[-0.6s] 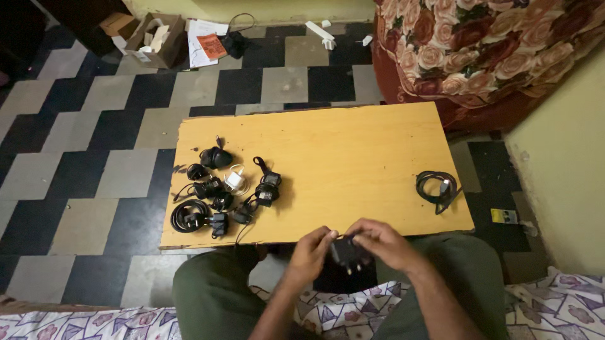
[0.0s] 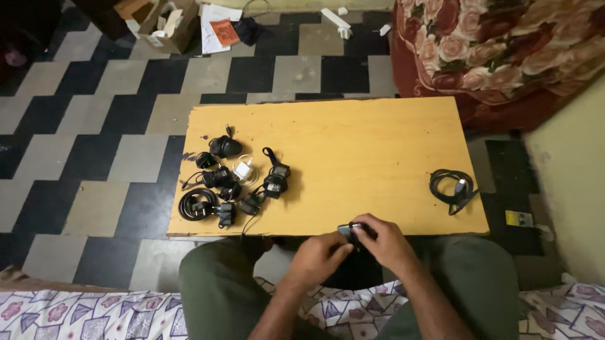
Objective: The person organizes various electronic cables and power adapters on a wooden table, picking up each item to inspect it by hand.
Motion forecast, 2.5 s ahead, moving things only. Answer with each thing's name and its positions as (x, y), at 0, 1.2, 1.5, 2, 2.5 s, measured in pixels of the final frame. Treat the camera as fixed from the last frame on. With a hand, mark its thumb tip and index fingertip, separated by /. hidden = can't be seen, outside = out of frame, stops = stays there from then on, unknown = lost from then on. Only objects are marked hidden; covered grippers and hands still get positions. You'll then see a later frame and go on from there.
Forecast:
black power adapter with cord: (350, 234) (336, 259) (350, 221) (340, 255) (347, 218)
left hand: (350, 248)/(345, 245) (331, 232)/(329, 240) (340, 237)/(344, 244) (333, 230)/(331, 238) (338, 236)/(344, 243)
right hand: (356, 229)/(356, 221) (345, 245)/(340, 241) (367, 218)/(362, 213) (352, 245)/(345, 238) (360, 227)/(361, 213)

